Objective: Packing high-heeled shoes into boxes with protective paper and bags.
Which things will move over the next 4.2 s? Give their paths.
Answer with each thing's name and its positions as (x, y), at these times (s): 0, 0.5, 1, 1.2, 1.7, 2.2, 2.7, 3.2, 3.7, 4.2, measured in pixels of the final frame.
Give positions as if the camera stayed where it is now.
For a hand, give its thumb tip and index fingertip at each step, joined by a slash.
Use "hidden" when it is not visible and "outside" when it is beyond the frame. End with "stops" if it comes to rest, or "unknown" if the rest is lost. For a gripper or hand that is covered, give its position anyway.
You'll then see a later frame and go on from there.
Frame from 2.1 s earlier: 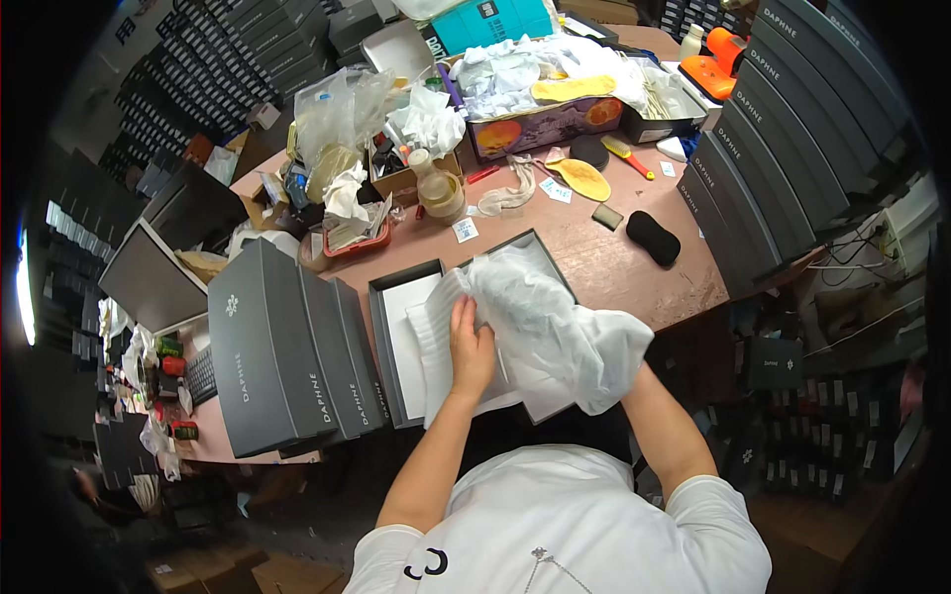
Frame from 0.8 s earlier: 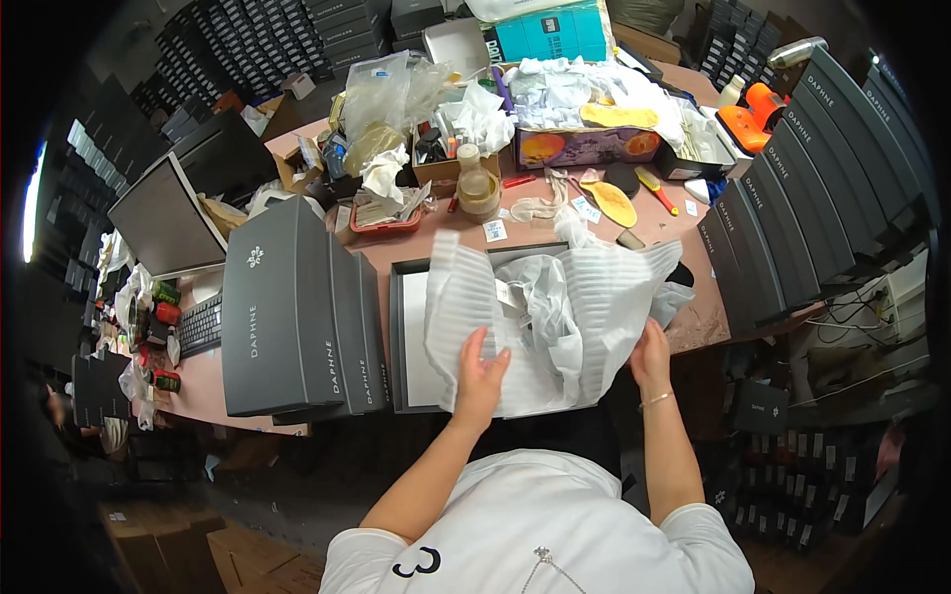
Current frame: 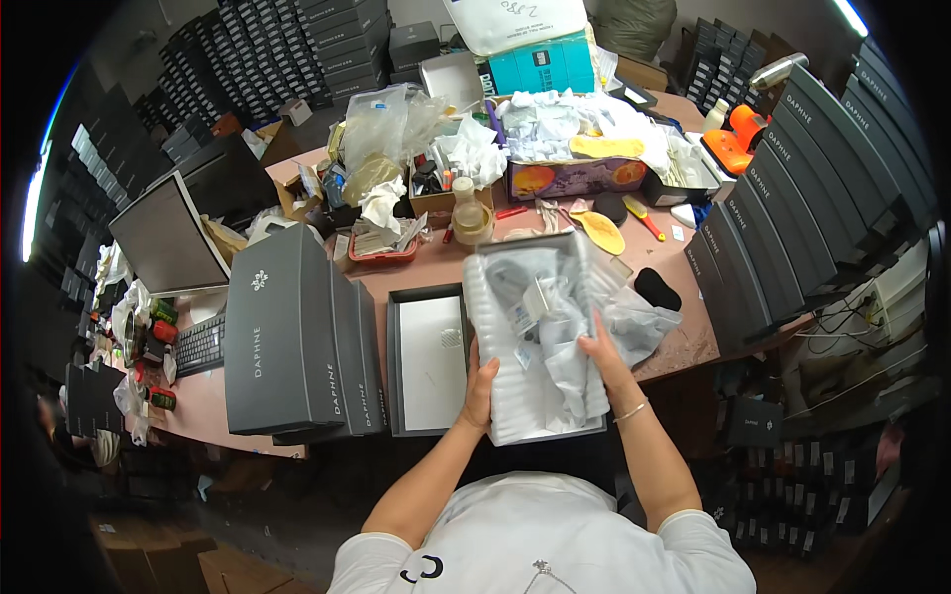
black high-heeled shoe: hidden hidden (555, 270) (478, 308) (476, 345) (474, 342) (472, 339) (470, 337) (536, 306) (478, 374)
white translucent shoe bag: (551, 327) (535, 358) (578, 323) (506, 356) (493, 367) (474, 383) (445, 361) (515, 345) (371, 292) (420, 316)
white ribbed foam sheet: (535, 345) (527, 366) (502, 369) (541, 332) stops
open gray shoe box: (536, 339) (515, 350) stops
bluish crumpled paper ball: hidden hidden hidden hidden hidden hidden hidden hidden (556, 324) (493, 378)
left hand: (495, 361)/(490, 333) (514, 373)/(512, 365) (520, 357)/(525, 347) (485, 334)/(510, 328) (508, 384)/(500, 354) (480, 380)/(477, 358) (438, 354)/(444, 339) (430, 312)/(446, 299) (435, 341)/(427, 327) (443, 362)/(482, 359)
right hand: (581, 339)/(582, 309) (533, 324)/(524, 289) (564, 262)/(568, 251) (520, 315)/(522, 291) (532, 345)/(535, 349) (526, 367)/(529, 365) (544, 379)/(533, 363) (552, 384)/(543, 352) (577, 336)/(578, 303) (493, 388)/(488, 354)

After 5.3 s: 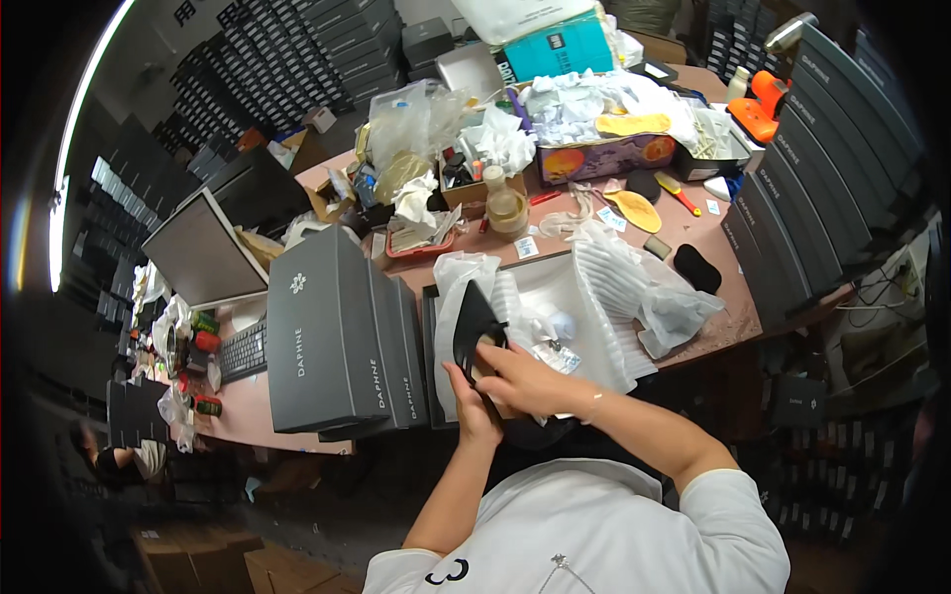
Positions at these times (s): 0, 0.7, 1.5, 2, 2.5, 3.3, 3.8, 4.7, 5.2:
black high-heeled shoe: (487, 349) (503, 406) (481, 403) (484, 389) (491, 394) (484, 378) (485, 380) (479, 378) (512, 388)
white toe shaper insert: hidden hidden hidden (549, 336) (494, 378) (491, 356) hidden hidden hidden
white foam stuffing pad: hidden (540, 300) (540, 300) (540, 300) (535, 301) (516, 357) (488, 364) (479, 360) hidden
bluish crumpled paper ball: (559, 325) (559, 325) (559, 325) (559, 325) (559, 325) (559, 325) (559, 325) (549, 321) (511, 364)
left hand: (445, 366)/(490, 347) (455, 350)/(465, 340) (444, 366)/(484, 370) (458, 382)/(502, 373) (499, 395)/(505, 388) (490, 368)/(504, 359) (463, 370)/(497, 365) (471, 375)/(496, 370) (497, 385)/(523, 384)
right hand: (484, 379)/(490, 365) (461, 382)/(455, 377) (525, 385)/(515, 387) (573, 333)/(570, 336) (547, 307)/(542, 302) (521, 374)/(513, 338) (518, 390)/(503, 368) (549, 335)/(541, 314) (514, 376)/(519, 342)

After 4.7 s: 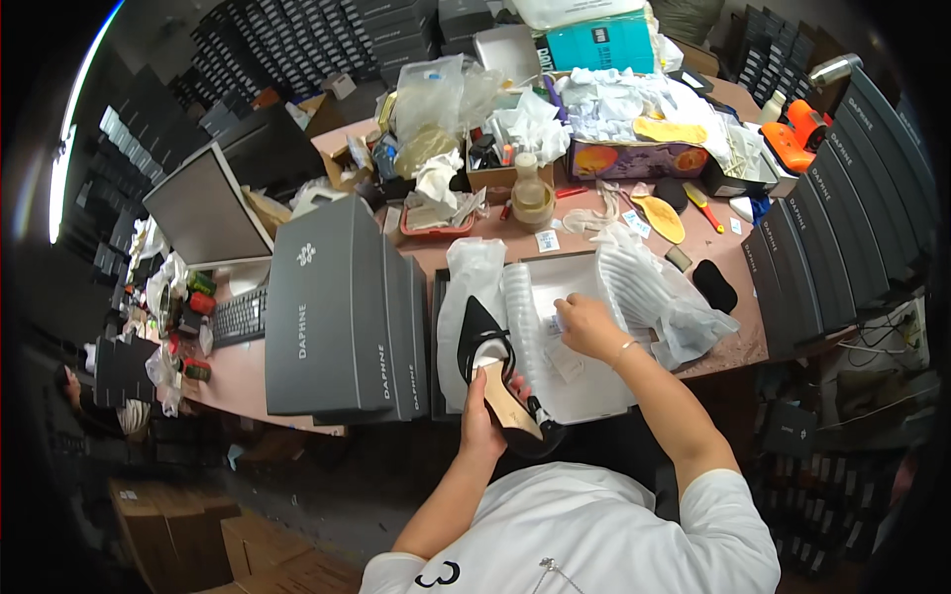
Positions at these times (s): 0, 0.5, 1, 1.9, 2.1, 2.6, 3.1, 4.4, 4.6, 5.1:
black high-heeled shoe: (496, 379) (529, 392) (517, 363) (478, 305) stops
black high-heeled shoe: hidden hidden hidden (545, 290) (540, 302) (617, 328) (640, 311) (527, 381) (522, 389) (525, 398)
white translucent shoe bag: (685, 313) (685, 313) (685, 313) (538, 314) (535, 337) (501, 343) (572, 300) stops
bluish crumpled paper ball: (563, 319) (526, 363) (510, 337) (466, 287) stops
left hand: (479, 368)/(506, 366) (506, 382)/(532, 383) (491, 363)/(502, 357) (516, 365)/(512, 341) (466, 359)/(486, 338) (410, 311)/(450, 302) (542, 326)/(541, 312) (483, 362)/(535, 354) (484, 364)/(530, 353) (489, 373)/(534, 365)
right hand: (561, 333)/(555, 311) (525, 375)/(535, 340) (550, 356)/(562, 293) (583, 347)/(599, 299) (507, 405)/(506, 394) (618, 341)/(626, 307) (695, 314)/(696, 292) (527, 369)/(515, 349) (521, 371)/(513, 340) (521, 392)/(515, 331)

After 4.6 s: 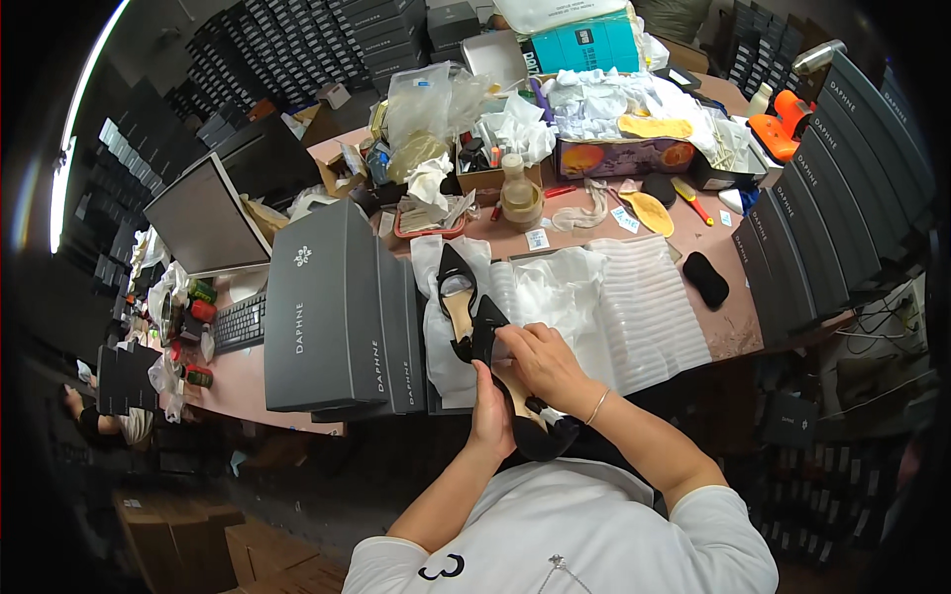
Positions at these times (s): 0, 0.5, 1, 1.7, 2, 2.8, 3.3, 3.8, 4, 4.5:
black high-heeled shoe: (514, 382) (517, 391) (507, 360) (507, 380) (527, 391) (517, 409) (525, 418) (517, 397) (518, 391) (525, 388)
white toe shaper insert: hidden hidden (503, 352) (580, 326) (580, 326) (580, 326) (569, 322) (521, 382) (523, 373) (518, 364)
white foam stuffing pad: hidden hidden hidden hidden hidden hidden hidden (561, 324) (564, 321) (530, 377)
left hand: (475, 358)/(521, 347) (481, 366)/(525, 359) (469, 348)/(512, 343) (473, 368)/(510, 353) (478, 318)/(496, 313) (468, 326)/(481, 324) (514, 400)/(514, 380) (524, 396)/(517, 376) (520, 373)/(533, 378) (524, 374)/(528, 367)
right hand: (512, 364)/(503, 334) (513, 386)/(505, 325) (528, 362)/(530, 329) (472, 361)/(488, 361) (477, 392)/(484, 363) (476, 404)/(483, 402) (587, 333)/(586, 309) (552, 360)/(556, 347) (569, 324)/(565, 313) (545, 391)/(543, 375)

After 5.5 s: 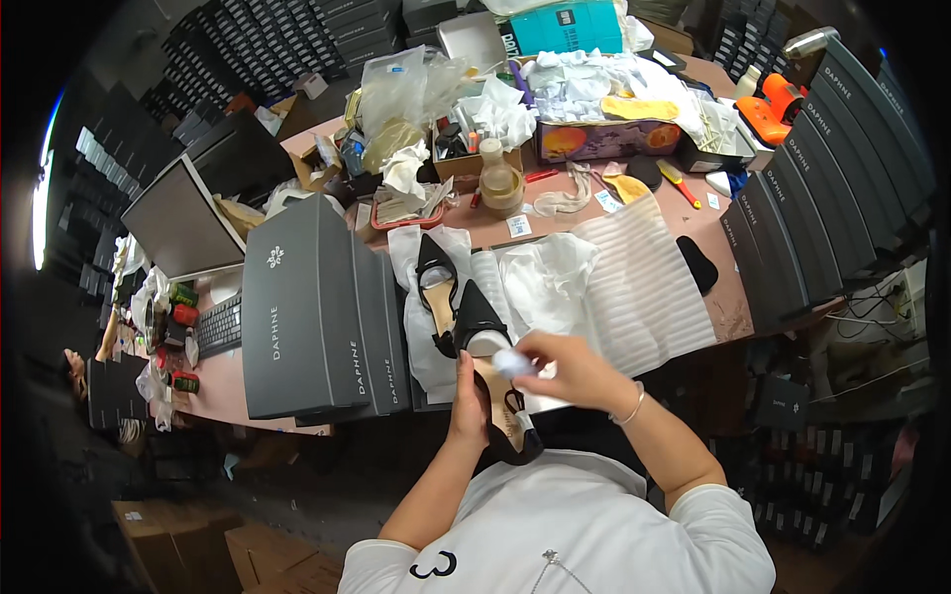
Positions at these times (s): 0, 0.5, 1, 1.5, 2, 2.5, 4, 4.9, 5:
black high-heeled shoe: (438, 294) (438, 294) (444, 294) (436, 267) (417, 327) (490, 380) (504, 342) (551, 328) (545, 331)
black high-heeled shoe: (495, 373) (542, 381) (537, 343) (539, 339) (545, 326) (548, 370) (631, 298) (636, 286) (636, 286)
black polishing sponge: (698, 264) (698, 264) (698, 264) (698, 264) (698, 264) (698, 264) (698, 264) (685, 250) (649, 235)
bluish crumpled paper ball: (511, 362) (536, 349) (533, 318) (540, 316) (552, 300) hidden hidden hidden hidden
left hand: (465, 353)/(506, 353) (523, 369)/(541, 362) (435, 346)/(446, 317) (452, 293)/(452, 283) (421, 322)/(435, 308) (466, 346)/(497, 342) (491, 360)/(514, 346) (535, 348)/(540, 341) (535, 350)/(541, 343)
right hand: (521, 371)/(524, 345) (536, 347)/(529, 289) (561, 349)/(539, 333) (554, 360)/(539, 347) (558, 347)/(545, 330) (569, 313)/(520, 336) (645, 269)/(617, 292) (685, 261)/(685, 242) (657, 267)/(652, 241)

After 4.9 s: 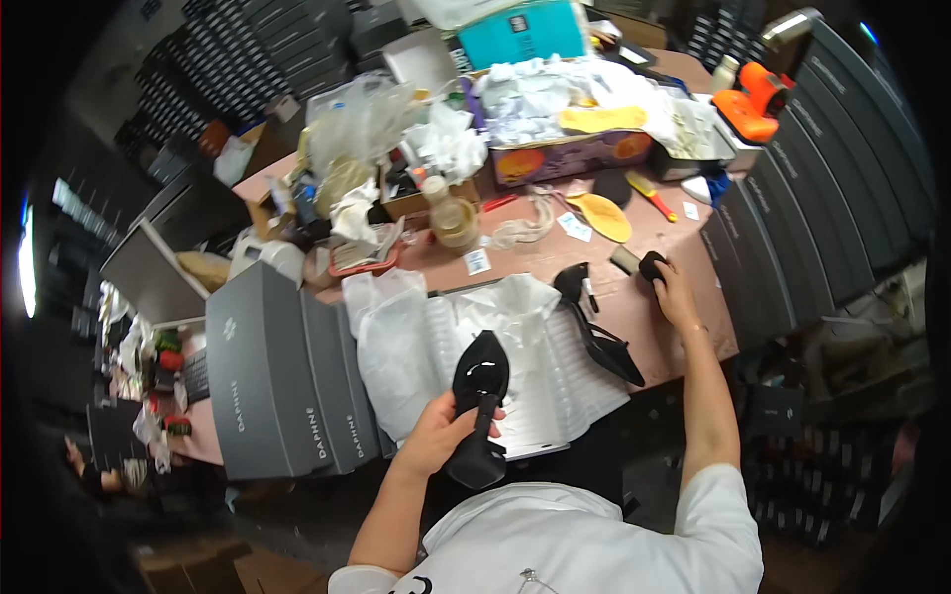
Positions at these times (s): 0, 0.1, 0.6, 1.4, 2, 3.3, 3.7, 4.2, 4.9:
black high-heeled shoe: (478, 407) (477, 410) (464, 434) (515, 367) (570, 379) (439, 404) (294, 349) (630, 349) (489, 388)
black high-heeled shoe: (597, 325) (597, 325) (597, 325) (597, 325) (597, 325) (597, 325) (597, 325) (597, 325) (578, 316)
white translucent shoe bag: (392, 345) (392, 345) (392, 345) (400, 353) (381, 245) (478, 421) (382, 362) (607, 370) (492, 388)
white translucent shoe bag: (508, 310) (508, 310) (508, 310) (508, 310) (508, 310) (508, 310) (508, 310) (501, 315) (398, 364)
black polishing sponge: (652, 267) (603, 268) (522, 342) (603, 274) stops
left hand: (480, 410)/(488, 398) (481, 411)/(489, 400) (466, 447)/(475, 432) (374, 283)/(354, 264) (404, 298)/(399, 295) (509, 531)/(520, 503) (383, 422)/(379, 392) (503, 321)/(498, 310) (351, 400)/(325, 371)
right hand: (652, 279)/(651, 258) (614, 302)/(606, 275) (538, 371)/(525, 356) (560, 450)/(528, 394) (644, 426)/(570, 407) (465, 454)/(443, 428) (506, 459)/(466, 455) (609, 400)/(606, 372) (594, 360)/(604, 333)

